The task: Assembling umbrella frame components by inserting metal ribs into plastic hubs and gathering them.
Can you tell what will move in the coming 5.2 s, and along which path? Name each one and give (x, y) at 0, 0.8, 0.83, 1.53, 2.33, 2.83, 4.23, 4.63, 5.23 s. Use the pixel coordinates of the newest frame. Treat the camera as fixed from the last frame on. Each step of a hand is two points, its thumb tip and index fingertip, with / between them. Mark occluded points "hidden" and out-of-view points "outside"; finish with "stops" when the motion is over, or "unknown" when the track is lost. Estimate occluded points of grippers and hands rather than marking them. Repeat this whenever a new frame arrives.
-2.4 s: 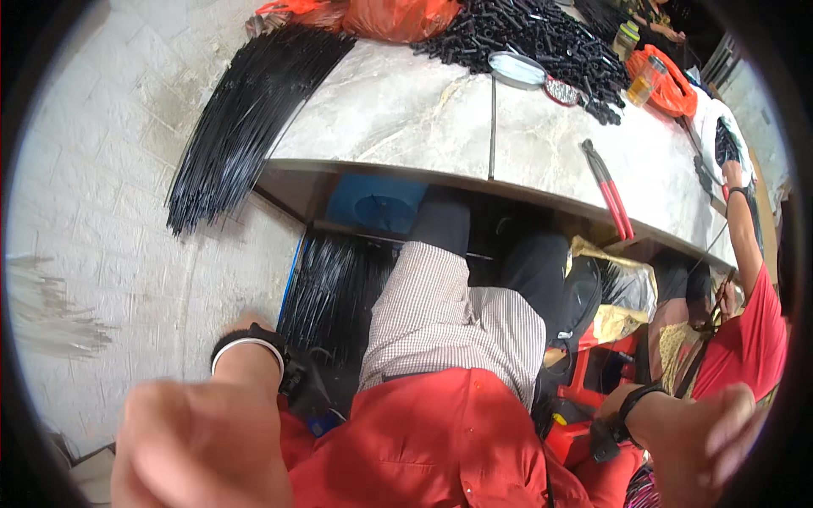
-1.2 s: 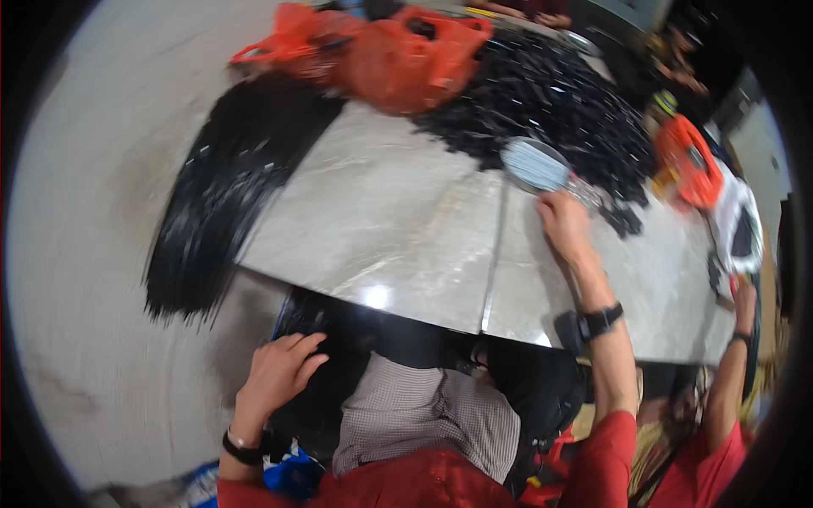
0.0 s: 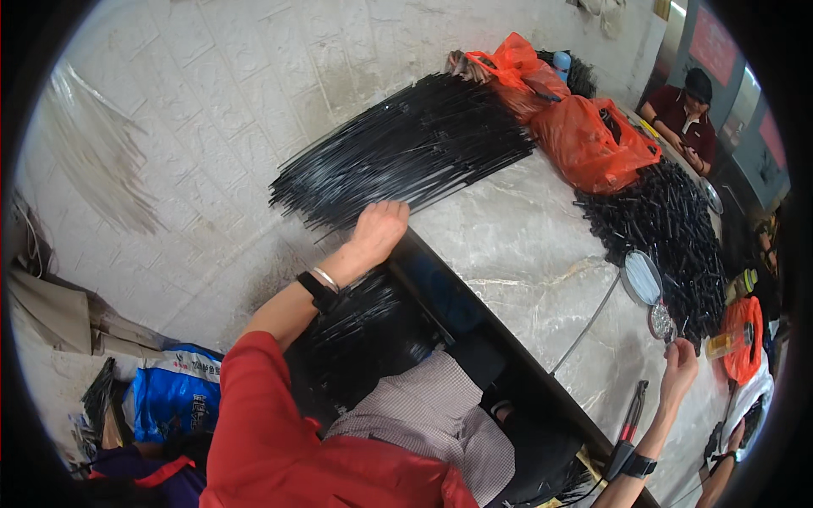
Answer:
bunch of black umbrella ribs: hidden (450, 226) (449, 227) (485, 245) (457, 245) (450, 250) (482, 238) (485, 237) (514, 248)
left hand: (393, 227)/(402, 208) (420, 253)/(407, 232) (420, 255)/(410, 235) (413, 256)/(414, 253) (407, 251)/(408, 256) (405, 252)/(406, 258) (393, 233)/(388, 227) (436, 283)/(428, 279) (493, 175)/(497, 144)
right hand: (675, 346)/(675, 342) (426, 280)/(430, 280) (422, 277)/(426, 277) (460, 301)/(453, 298) (411, 268)/(408, 268) (407, 268)/(403, 267) (449, 280)/(436, 281) (462, 275)/(441, 277) (493, 300)/(477, 297)

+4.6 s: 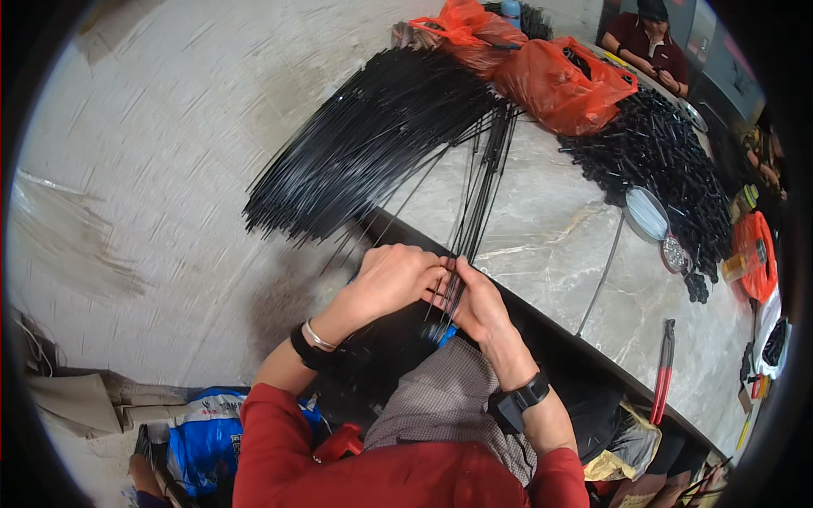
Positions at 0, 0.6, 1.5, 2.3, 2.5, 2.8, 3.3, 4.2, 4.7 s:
bunch of black umbrella ribs: (476, 210) (510, 215) (611, 239) (654, 346) (658, 331) (643, 315) (626, 296) (638, 315) (648, 330)
left hand: (437, 270)/(427, 268) (469, 141)/(465, 108) (568, 207)/(566, 222) (641, 346)/(637, 348) (637, 347)/(638, 346) (640, 351)/(640, 351) (635, 328)/(633, 328) (649, 352)/(649, 341) (614, 382)/(621, 353)
right hand: (463, 255)/(441, 262) (501, 275)/(483, 275) (581, 355)/(559, 345) (601, 434)/(584, 418) (590, 438)/(572, 425) (574, 431)/(554, 423) (579, 422)/(558, 409) (566, 433)/(551, 435) (594, 438)/(584, 423)

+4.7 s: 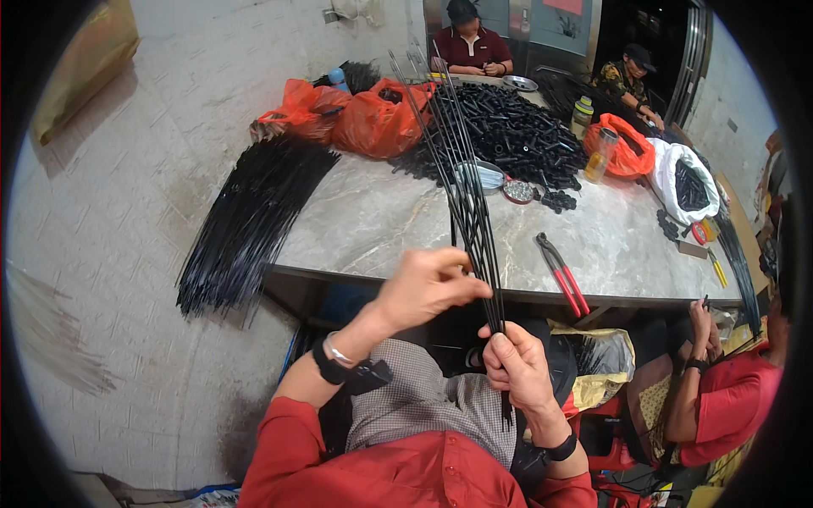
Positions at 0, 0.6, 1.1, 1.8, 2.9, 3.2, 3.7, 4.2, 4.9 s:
bunch of black umbrella ribs: (476, 235) (435, 255) (454, 267) (511, 266) (471, 271) (475, 283) (481, 293) (487, 290) (484, 285)
left hand: (476, 286)/(471, 265) (461, 271)/(458, 245) (486, 286)/(495, 268) (502, 326)/(507, 319) (472, 310)/(496, 270) (480, 313)/(496, 293) (486, 318)/(511, 311) (486, 314)/(505, 309) (483, 312)/(506, 306)
right hand: (497, 337)/(481, 333) (484, 384)/(470, 377) (494, 369)/(471, 372) (537, 354)/(519, 360) (464, 323)/(455, 326) (469, 321)/(465, 321) (480, 332)/(481, 325) (503, 252)/(501, 245) (476, 250)/(485, 233)

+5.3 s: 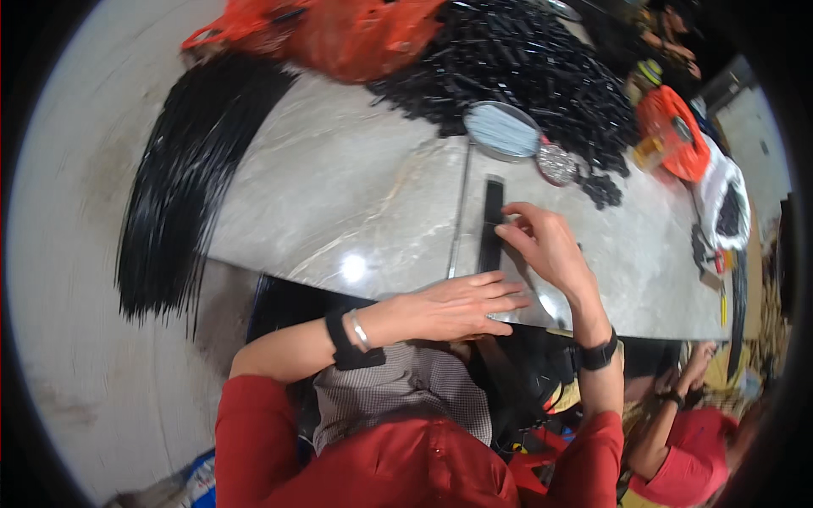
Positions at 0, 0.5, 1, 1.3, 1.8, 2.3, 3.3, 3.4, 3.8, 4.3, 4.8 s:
thin silver wire: hidden hidden (499, 134) (522, 175) (517, 190) (516, 188) (518, 192) (517, 192) (516, 190) stops
left hand: (484, 336)/(501, 331) (472, 339)/(493, 333) (473, 337)/(492, 332) (472, 335)/(491, 332) (475, 334)/(489, 332) (473, 335)/(487, 332) (473, 335)/(488, 332) (472, 335)/(488, 332) (471, 337)/(487, 334) stops
right hand: (503, 232)/(509, 214) (507, 140)/(506, 139) (510, 137)/(511, 133) (541, 177)/(539, 175) (538, 191)/(531, 188) (537, 191)/(531, 187) (537, 202)/(534, 198) (536, 203)/(534, 198) (536, 199)/(534, 192) (530, 199)/(527, 192) (529, 196)/(525, 190)

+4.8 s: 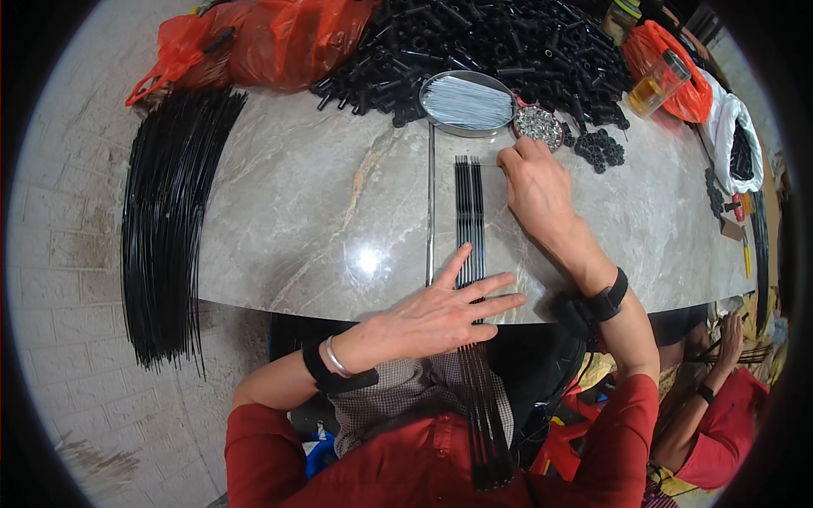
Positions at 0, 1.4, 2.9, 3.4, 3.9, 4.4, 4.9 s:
right hand: (514, 170)/(508, 164) (509, 173)/(498, 163) (513, 175)/(508, 169) (514, 173)/(507, 167) (519, 172)/(518, 169) (520, 171)/(518, 170) (532, 186)/(523, 176)

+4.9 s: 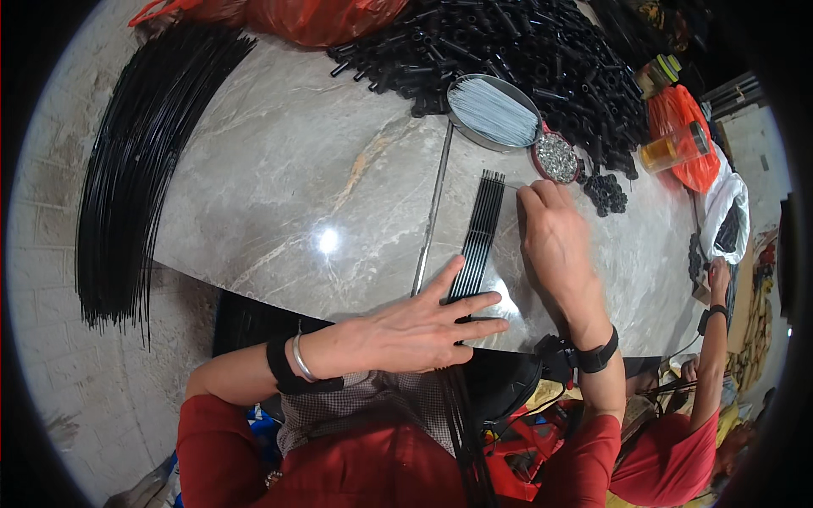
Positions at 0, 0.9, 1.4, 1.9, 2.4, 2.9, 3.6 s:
thin silver wire: (511, 187) (510, 185) (492, 179) (494, 181) (492, 179) (490, 178) (485, 176)
right hand: (536, 212)/(530, 200) (538, 220)/(528, 194) (525, 215)/(517, 188) (506, 242)/(497, 219) (527, 222)/(518, 191) (523, 216)/(516, 186) (508, 231)/(499, 205)

